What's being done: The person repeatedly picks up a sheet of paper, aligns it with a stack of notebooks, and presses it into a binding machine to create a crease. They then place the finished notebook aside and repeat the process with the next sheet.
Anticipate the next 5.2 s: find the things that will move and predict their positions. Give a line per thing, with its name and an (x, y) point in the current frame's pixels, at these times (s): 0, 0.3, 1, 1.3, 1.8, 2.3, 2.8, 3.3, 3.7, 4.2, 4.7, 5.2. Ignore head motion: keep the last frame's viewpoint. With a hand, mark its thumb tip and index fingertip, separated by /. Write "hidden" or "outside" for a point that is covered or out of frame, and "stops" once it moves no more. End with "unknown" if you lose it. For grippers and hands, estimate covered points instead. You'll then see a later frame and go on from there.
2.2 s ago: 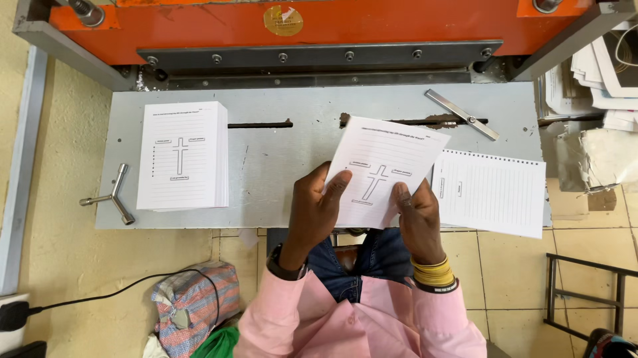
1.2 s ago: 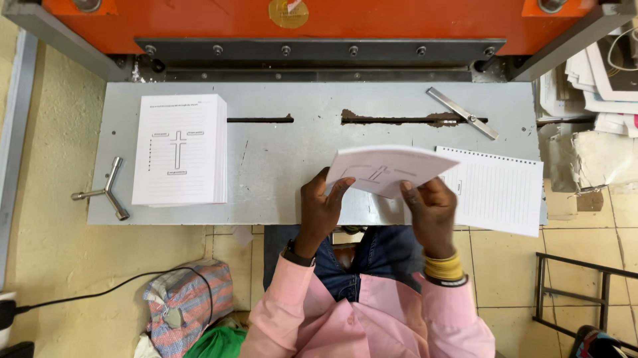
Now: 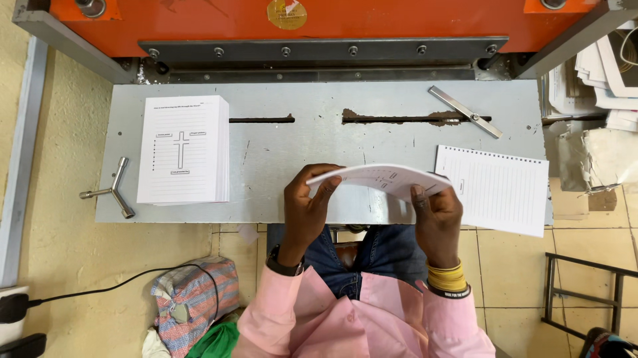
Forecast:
bundle of white cross-printed sheets: (379, 180) (382, 179) (387, 159) (377, 179) (388, 181) (384, 170) (396, 183) (371, 195) (374, 178) (379, 176) (387, 136) (381, 99)
left hand: (335, 176)/(339, 169) (334, 176)/(337, 171) (358, 206)/(361, 207) (339, 184)/(347, 195) (345, 179)/(353, 171) (345, 174)/(351, 172) (357, 183)/(361, 176) (325, 174)/(325, 193) (324, 176)/(329, 174) (331, 172)/(333, 174) (330, 154)/(335, 160) (339, 113)/(336, 115)
right hand: (419, 188)/(419, 187) (422, 192)/(422, 190) (418, 193)/(412, 177) (421, 188)/(411, 181) (409, 196)/(401, 190) (398, 184)/(393, 182) (459, 191)/(415, 176) (412, 179)/(410, 197) (405, 192)/(403, 200) (411, 188)/(412, 209) (418, 140)/(421, 155) (428, 118)/(424, 124)

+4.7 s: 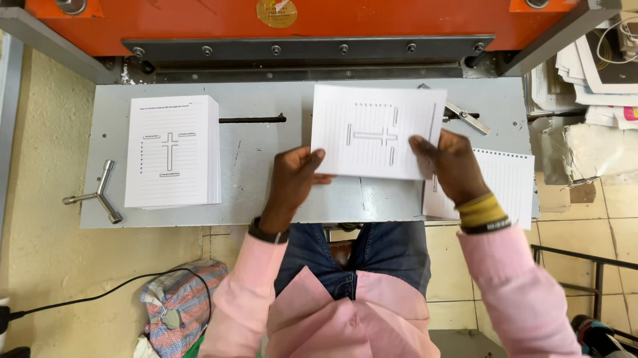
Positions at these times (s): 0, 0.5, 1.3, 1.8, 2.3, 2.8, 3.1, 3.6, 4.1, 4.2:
bundle of white cross-printed sheets: (378, 132) (372, 96) (369, 91) (370, 91) (371, 91) (371, 91) (372, 91) (371, 91) stops
left hand: (322, 151)/(327, 157) (330, 110)/(327, 113) (330, 102)/(322, 106) (330, 102)/(325, 106) (332, 101)/(326, 105) (332, 101)/(327, 105) (332, 101)/(327, 105) (332, 100)/(326, 105) (332, 105)/(327, 108) (330, 110)/(326, 112)
right hand: (409, 137)/(412, 151) (418, 115)/(414, 120) (403, 114)/(394, 118) (405, 115)/(393, 117) (406, 115)/(395, 117) (405, 114)/(395, 116) (405, 115)/(394, 117) (405, 115)/(395, 116) (406, 117)/(396, 119) (404, 121)/(394, 124)

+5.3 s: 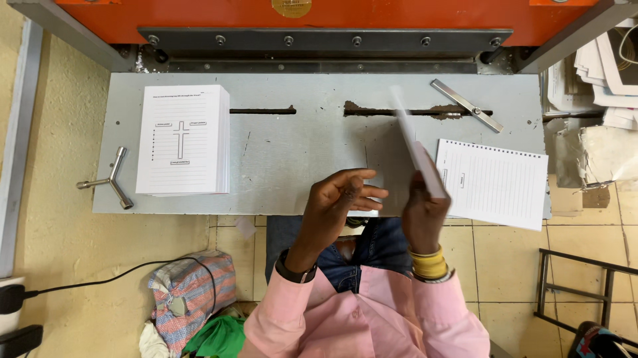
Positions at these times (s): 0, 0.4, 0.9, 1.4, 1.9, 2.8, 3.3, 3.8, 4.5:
bundle of white cross-printed sheets: (419, 144) (507, 184) (494, 182) stops
left hand: (361, 180)/(376, 173) (354, 183)/(360, 182) (350, 185)/(356, 183) (346, 192)/(350, 191) (330, 193)/(330, 180) (315, 201)/(335, 180) (314, 193)/(337, 180) (315, 193)/(337, 182) (332, 181)/(341, 185)
right hand: (417, 177)/(418, 150) (510, 205)/(496, 185) (510, 205)/(496, 186) (490, 245)/(459, 233) (212, 216)/(211, 204) (185, 166)/(191, 151) (180, 167)/(190, 147) (187, 170)/(190, 158) (181, 178)/(187, 162)

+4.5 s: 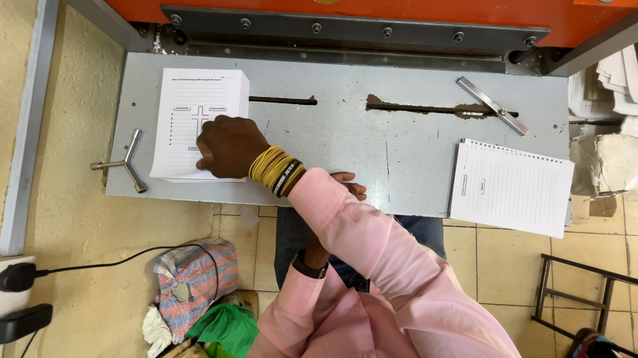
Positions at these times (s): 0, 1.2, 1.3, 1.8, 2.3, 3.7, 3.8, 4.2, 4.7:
bundle of white cross-printed sheets: (199, 121) (462, 53) (516, 77) (390, 165) (389, 174) (418, 179) (417, 179) (400, 175) (396, 156)
left hand: (350, 175)/(358, 180) (357, 189)/(357, 180) (355, 183)/(358, 180) (351, 177)/(348, 167) (345, 177)/(351, 176) (373, 172)/(370, 171) (371, 174)/(368, 172) (352, 170)/(356, 173) (362, 171)/(357, 158)
right hand: (199, 164)/(205, 148) (497, 88)/(478, 90) (475, 140)/(469, 149) (383, 212)/(380, 220) (405, 203)/(430, 170) (453, 191)/(452, 187) (452, 188)/(451, 186) (438, 187)/(438, 182) (475, 181)/(458, 164)

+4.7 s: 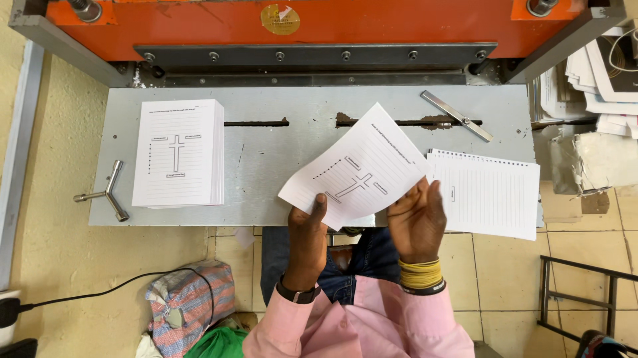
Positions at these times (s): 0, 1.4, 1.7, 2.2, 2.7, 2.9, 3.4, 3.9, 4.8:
bundle of white cross-printed sheets: (357, 169) (380, 184) (380, 176) (381, 204) (372, 207) (372, 185) (368, 189) (363, 190) (374, 114)
left hand: (324, 185)/(322, 173) (347, 181)/(352, 169) (348, 179)/(352, 171) (330, 191)/(353, 185) (322, 195)/(326, 186) (311, 183)/(317, 179) (316, 188)/(321, 184) (319, 188)/(324, 189) (325, 130)/(332, 135)
right hand: (437, 187)/(421, 172) (396, 193)/(395, 207) (390, 188)/(393, 202) (450, 220)/(391, 193) (415, 194)/(412, 206) (419, 183)/(413, 191) (408, 204)/(403, 204) (403, 204)/(405, 227) (421, 132)/(420, 138)

